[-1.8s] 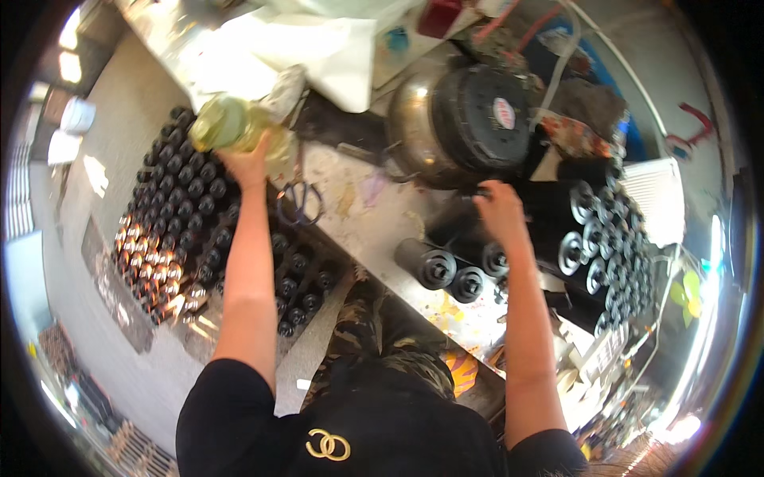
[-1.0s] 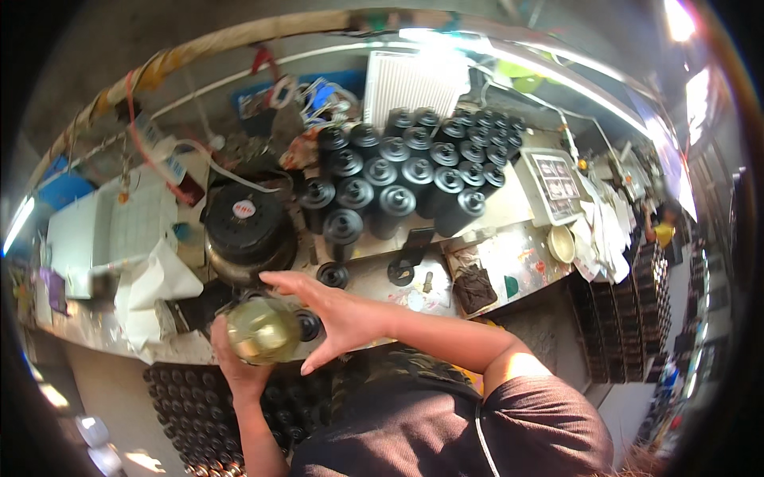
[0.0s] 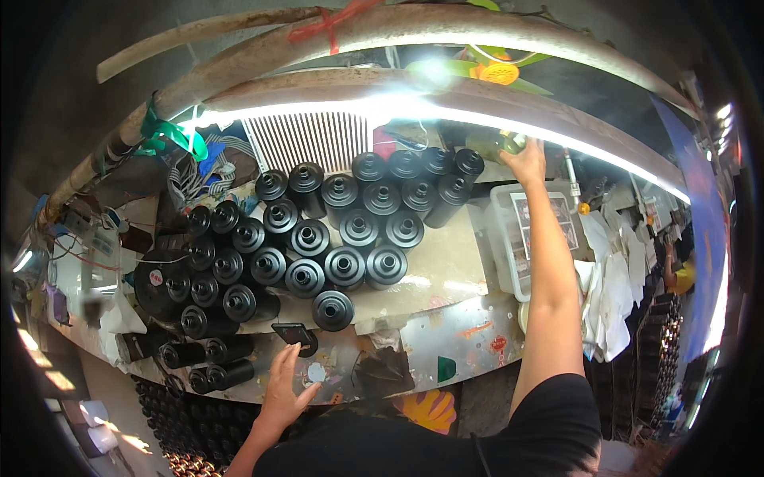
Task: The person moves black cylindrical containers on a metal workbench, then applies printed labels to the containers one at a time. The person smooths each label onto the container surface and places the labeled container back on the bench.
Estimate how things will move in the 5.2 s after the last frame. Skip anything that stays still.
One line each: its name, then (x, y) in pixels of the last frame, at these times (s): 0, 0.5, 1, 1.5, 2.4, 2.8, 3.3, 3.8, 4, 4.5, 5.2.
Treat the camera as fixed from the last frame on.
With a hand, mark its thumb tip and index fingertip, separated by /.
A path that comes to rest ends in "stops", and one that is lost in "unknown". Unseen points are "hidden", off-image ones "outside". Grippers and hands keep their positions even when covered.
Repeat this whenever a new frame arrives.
yellow-green translucent bottle: (495, 143) (466, 137) (441, 132) (414, 130) (406, 128) (336, 228) hidden hidden hidden hidden hidden
black cylindrical container: hidden hidden hidden hidden hidden hidden (228, 468) (228, 468) (228, 468) (228, 468) (243, 476)
left hand: (317, 386)/(298, 347) (311, 383)/(288, 346) (311, 386)/(291, 352) (309, 387)/(292, 355) (305, 398)/(288, 371) (291, 445)/(282, 440) outside outside outside outside outside
right hand: (502, 151)/(524, 130) (436, 129)/(444, 115) (445, 114)/(453, 100) (409, 110)/(427, 96) (413, 100)/(440, 99) (343, 242)/(346, 206) (267, 456)/(252, 453) (274, 452)/(268, 447) (258, 462)/(251, 458) (246, 472)/(236, 470) (238, 474)/(231, 465)

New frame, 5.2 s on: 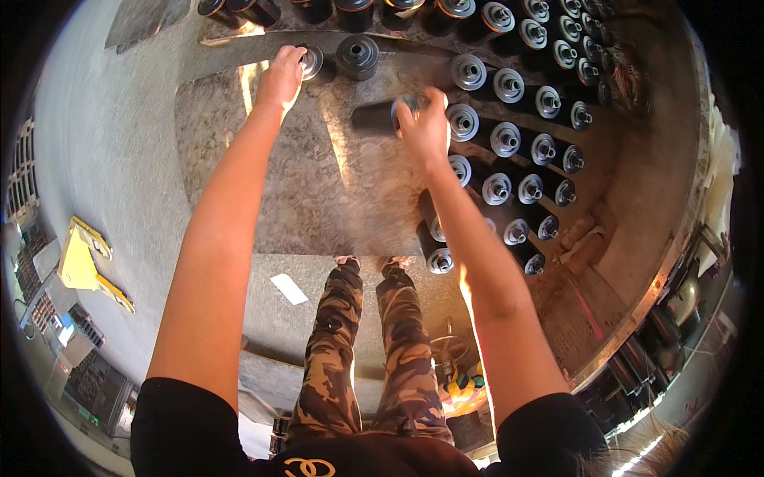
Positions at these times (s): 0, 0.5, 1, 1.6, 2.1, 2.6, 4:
black cylindrical container: (314, 64) (321, 82) (322, 124) (338, 367) (572, 439) (594, 407) hidden
black cylindrical container: (357, 56) (357, 56) (364, 63) (448, 298) (612, 415) (616, 398) hidden
black cylindrical container: (384, 116) (389, 149) (400, 158) (476, 423) (568, 437) (592, 406) hidden
black cylindrical container: (460, 123) (460, 123) (455, 120) (540, 388) (606, 422) (621, 396) hidden
left hand: (298, 68)/(302, 49) (321, 61)/(321, 45) (342, 60)/(334, 56) (414, 313)/(399, 296) (605, 419)/(607, 414) (610, 400)/(614, 396) (423, 310)/(437, 290)
right hand: (400, 105)/(428, 93) (435, 126)/(464, 124) (430, 116)/(410, 132) (513, 401)/(518, 387) (600, 422)/(596, 420) (615, 394)/(616, 391) (503, 315)/(505, 300)

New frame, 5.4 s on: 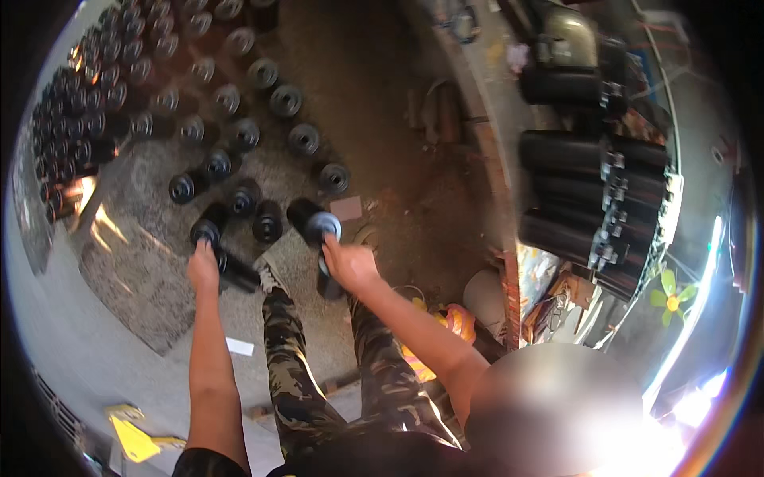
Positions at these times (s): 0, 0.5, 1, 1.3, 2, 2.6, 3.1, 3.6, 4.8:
black cylindrical container: (236, 272) (399, 362) (528, 141) (528, 129) (569, 88) (557, 83) hidden hidden hidden
black cylindrical container: (209, 227) (443, 228) (583, 116) (577, 111) (600, 114) stops
black cylindrical container: (330, 280) (503, 390) (537, 375) (540, 300) (578, 287) (586, 279) stops
black cylindrical container: (313, 222) (507, 326) (562, 308) (571, 226) (581, 199) stops
black cylindrical container: (267, 222) (267, 222) (267, 222) (267, 222) (267, 222) (267, 222) (267, 222) (267, 222) (273, 262)
left hand: (207, 244)/(203, 244) (388, 246)/(372, 236) (567, 108)/(561, 93) (553, 103)/(557, 85) (576, 71)/(571, 58) (552, 53)/(555, 47) (337, 270)/(334, 250) (200, 273)/(193, 258) (188, 202)/(187, 188)
right hand: (324, 251)/(326, 240) (491, 348)/(498, 346) (545, 321)/(547, 324) (562, 236)/(560, 239) (585, 255)/(597, 244) (584, 276)/(587, 274) (580, 300)/(588, 289) (330, 276)/(317, 263) (255, 235)/(256, 220)

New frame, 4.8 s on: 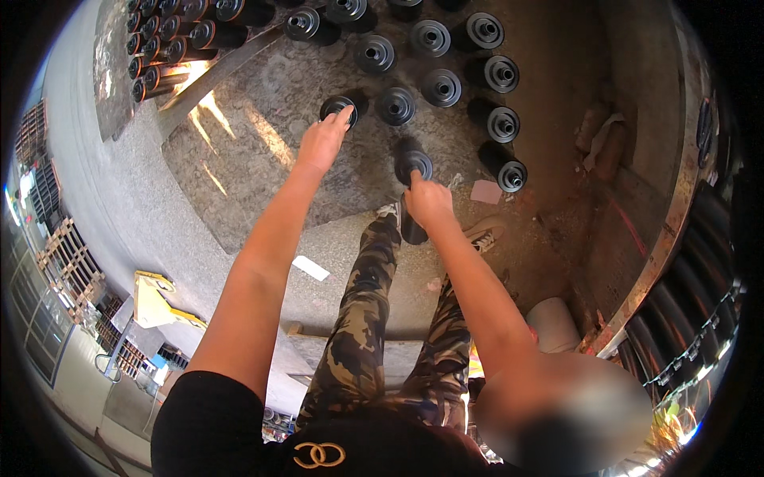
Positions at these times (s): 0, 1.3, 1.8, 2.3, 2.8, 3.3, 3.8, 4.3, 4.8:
black cylindrical container: (684, 336) (684, 336) (684, 336) (684, 336) (684, 336) (665, 280) (670, 252) hidden hidden
black cylindrical container: (341, 111) (652, 388) (677, 332) (692, 319) (705, 330) (715, 341) stops
black cylindrical container: (395, 106) (695, 311) (705, 280) (707, 294) (708, 308) (699, 319) stops
black cylindrical container: (413, 222) (561, 470) (606, 434) (616, 421) (640, 423) (639, 416) (625, 380) hidden hidden
black cylindrical container: (412, 161) (597, 419) (642, 388) (652, 370) (656, 378) stops
left hand: (347, 126)/(350, 110) (694, 327)/(694, 314) (705, 292)/(709, 279) (711, 287)/(720, 278) (704, 315)/(724, 305) (633, 293)/(680, 230) (629, 268)/(664, 223) (633, 290)/(664, 254) (371, 117)/(372, 95)
right hand: (412, 192)/(417, 176) (575, 414)/(574, 417) (634, 382)/(630, 387) (644, 366)/(645, 370) (637, 390)/(642, 391) (619, 393)/(627, 393) (599, 358)/(613, 354) (574, 352)/(581, 344) (510, 224)/(516, 200)

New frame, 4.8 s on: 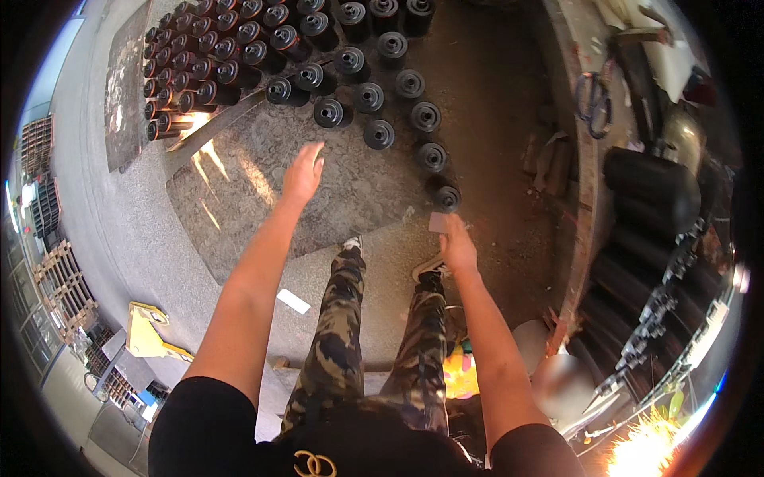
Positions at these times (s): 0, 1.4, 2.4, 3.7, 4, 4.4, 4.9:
black cylindrical container: (332, 113) (341, 180) (578, 263) (601, 364) (600, 362) (598, 359) (587, 340)
black cylindrical container: (378, 135) (371, 133) (643, 218) (661, 249) stops
black cylindrical container: (443, 194) (413, 208) (518, 433) (586, 386) (593, 386) stops
black cylindrical container: (430, 156) (424, 156) (560, 391) (608, 381) stops
left hand: (322, 161)/(321, 145) (368, 144)/(359, 142) (641, 219)/(642, 200) (584, 361)/(599, 366) (581, 359)/(596, 367) (573, 360)/(592, 365) (574, 364)/(593, 367)
right hand: (445, 237)/(448, 217) (425, 172)/(426, 169) (538, 401)/(539, 404) (593, 388)/(601, 386) (591, 387)/(595, 387) (552, 379)/(548, 375) (553, 332)/(561, 327)

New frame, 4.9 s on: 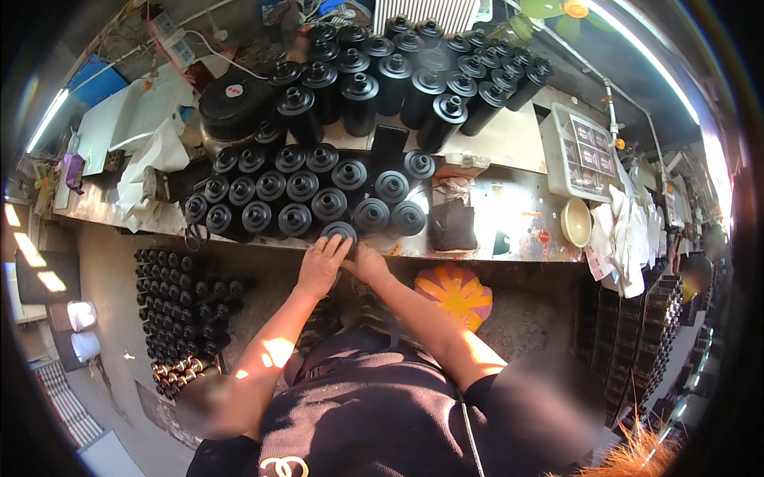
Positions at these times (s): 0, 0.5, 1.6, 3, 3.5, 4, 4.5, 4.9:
black cylindrical container: (339, 237) (334, 241) (468, 180) hidden hidden hidden hidden hidden
black cylindrical container: (213, 346) (213, 346) (213, 346) (213, 346) (211, 346) (214, 344) (223, 344) (238, 350)
black cylindrical container: (221, 312) (221, 312) (221, 312) (221, 312) (224, 309) (256, 313) (259, 307) (274, 317)
black cylindrical container: (236, 289) (236, 289) (236, 289) (236, 289) (236, 289) (236, 289) (244, 287) (260, 296)
left hand: (340, 261)/(349, 240) (326, 258)/(335, 239) (261, 359)/(252, 349) (246, 386)/(239, 384) (216, 349)/(208, 346) (214, 346)/(206, 344) (213, 342)/(206, 339) (213, 335)/(214, 337)
right hand: (340, 262)/(357, 243) (332, 260)/(351, 229) (465, 187)/(504, 158) (255, 334)/(243, 328) (234, 314)/(226, 310) (244, 294)/(240, 281) (252, 293)/(249, 281) (269, 304)/(272, 298)

